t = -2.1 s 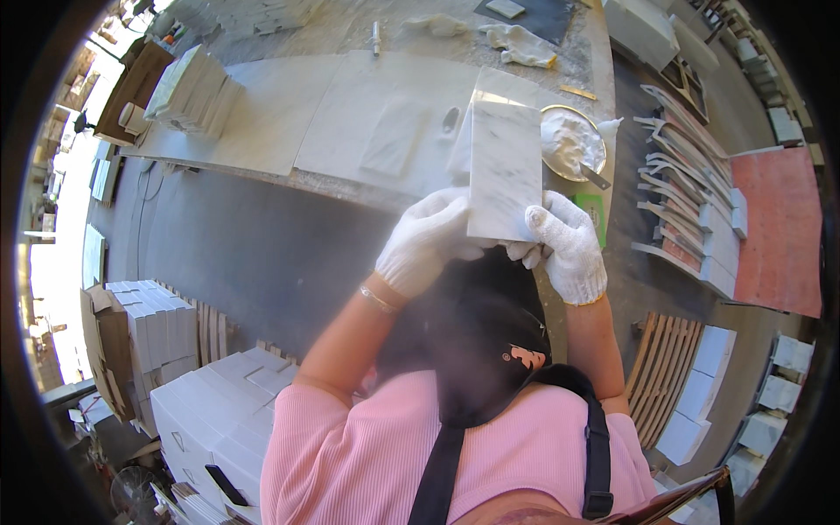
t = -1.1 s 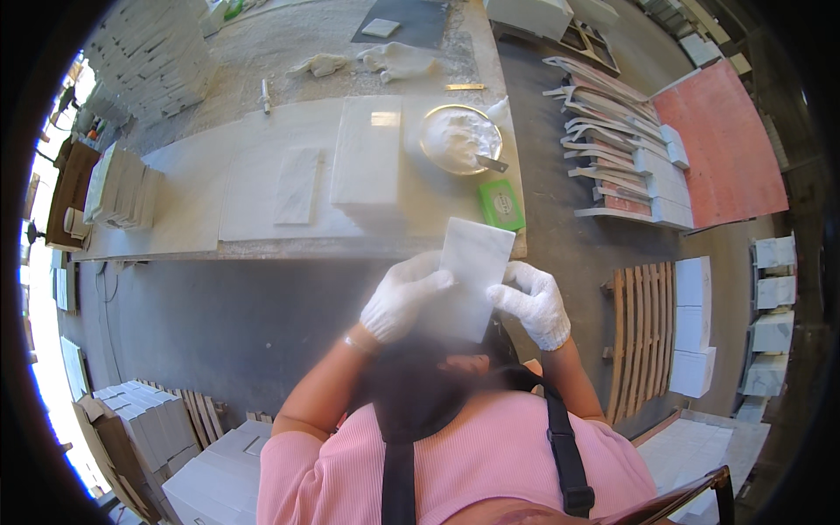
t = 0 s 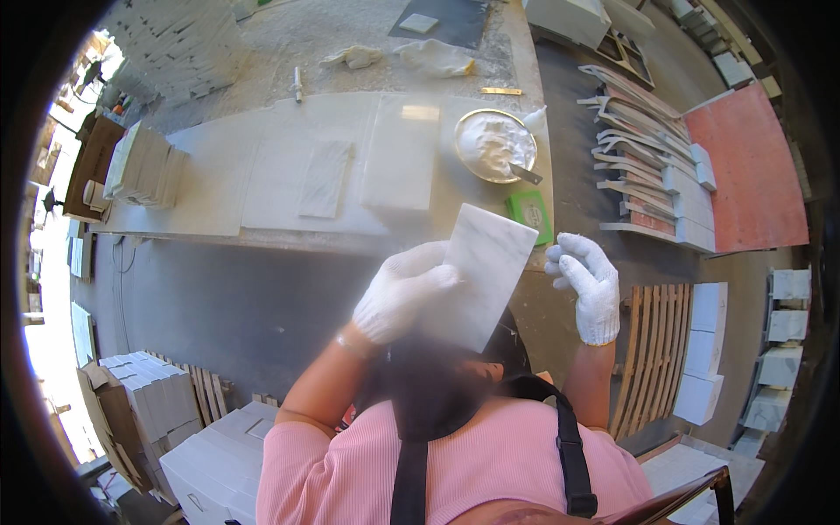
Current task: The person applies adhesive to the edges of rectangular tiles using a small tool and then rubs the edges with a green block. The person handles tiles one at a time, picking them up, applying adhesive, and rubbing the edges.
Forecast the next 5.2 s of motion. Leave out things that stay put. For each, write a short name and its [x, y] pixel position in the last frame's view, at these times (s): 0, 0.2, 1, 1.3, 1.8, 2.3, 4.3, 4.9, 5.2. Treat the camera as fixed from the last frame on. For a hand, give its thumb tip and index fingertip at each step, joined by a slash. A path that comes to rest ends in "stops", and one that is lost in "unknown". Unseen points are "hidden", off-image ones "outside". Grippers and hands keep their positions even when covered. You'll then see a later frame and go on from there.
white marble tile: [478, 277] [436, 259] [328, 220] [312, 175] [327, 179] stops
white marble tile: [403, 151] [403, 151] [403, 151] [403, 151] [403, 151] [403, 151] [414, 157] [428, 175] [432, 188]
left hand: [456, 276]/[464, 253] [411, 256]/[420, 234] [298, 207]/[318, 201] [300, 163]/[302, 156] [321, 195]/[314, 166] [359, 443]/[346, 404] [362, 213]/[373, 176] [363, 221]/[383, 199] [367, 224]/[386, 210]
right hand: [567, 260]/[561, 239] [552, 254]/[546, 233] [543, 258]/[537, 237] [536, 262]/[531, 240] [526, 257]/[519, 237] [543, 283]/[540, 263] [466, 183]/[459, 164] [444, 202]/[457, 176] [451, 217]/[460, 199]

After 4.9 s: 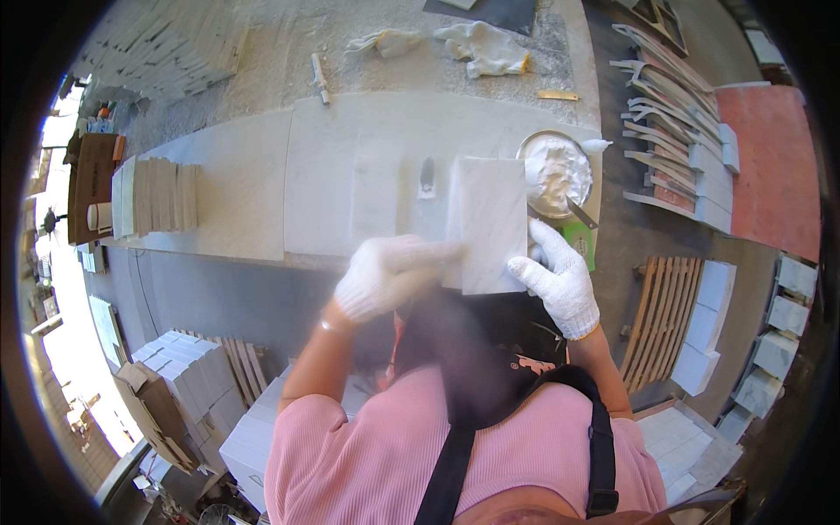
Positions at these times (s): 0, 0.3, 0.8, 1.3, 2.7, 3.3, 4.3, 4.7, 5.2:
white marble tile: [493, 226] [495, 232] [506, 257] [459, 331] [369, 209] stops
small flat metal blade: [581, 215] [581, 215] [581, 215] [581, 215] hidden hidden [574, 196] stops
left hand: [432, 276]/[450, 252] [434, 275]/[450, 257] [415, 270]/[414, 231] [425, 322]/[440, 300] [367, 229]/[366, 210] [456, 272]/[432, 206] [492, 261]/[504, 211] [493, 281]/[502, 223] [490, 290]/[498, 243]
right hand: [511, 262]/[519, 219] [514, 271]/[518, 237] [518, 300]/[526, 256] [483, 365]/[482, 323] [462, 155]/[432, 142] [552, 165]/[550, 139] [582, 209]/[579, 193] [583, 207]/[583, 198] [585, 206]/[583, 191]

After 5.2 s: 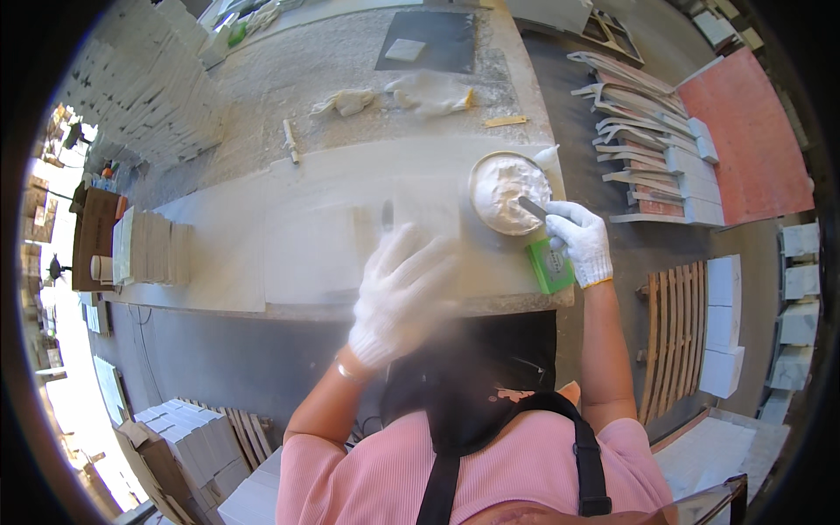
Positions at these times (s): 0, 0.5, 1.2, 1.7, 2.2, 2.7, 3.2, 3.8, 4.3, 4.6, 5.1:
small flat metal blade: [533, 209] [473, 184] [460, 189] [457, 195] [454, 201] [436, 195] [436, 193] [437, 198] [520, 194] [535, 198] [530, 216]
right hand: [549, 217]/[545, 205] [506, 190]/[496, 178] [493, 196]/[487, 178] [559, 190]/[560, 168] [488, 226]/[485, 196] [476, 213]/[468, 190] [475, 212]/[471, 190] [478, 218]/[472, 196] [540, 209]/[541, 192] [532, 211]/[533, 198] [553, 159]/[553, 149]

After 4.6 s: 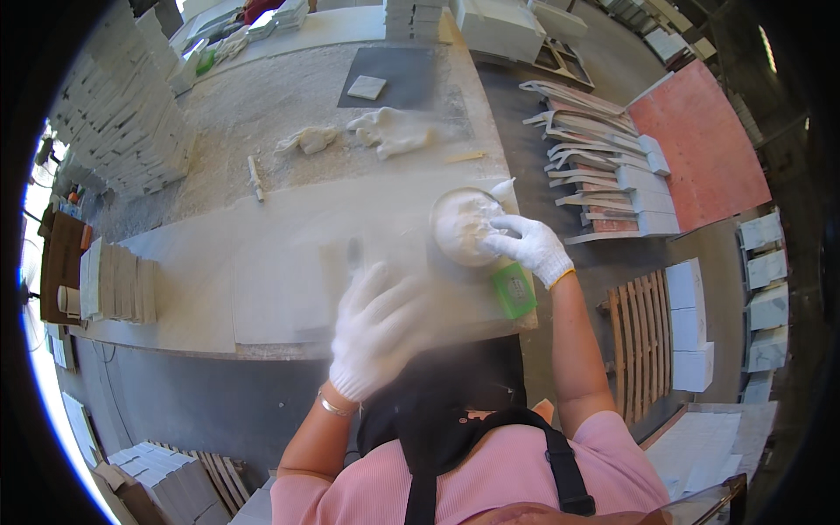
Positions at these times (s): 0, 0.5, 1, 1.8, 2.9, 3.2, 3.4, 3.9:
small flat metal blade: [495, 230] [491, 247] stops
small white glue bottle: [503, 190] [512, 186] [460, 223] [445, 223] [445, 221] [444, 221] [450, 214] [526, 183]
right hand: [492, 242]/[492, 229] [508, 191]/[509, 181] [464, 237]/[454, 211] [451, 232]/[445, 221] [449, 232]/[443, 220] [449, 230]/[445, 220] [456, 223]/[448, 214] [524, 187]/[527, 177]

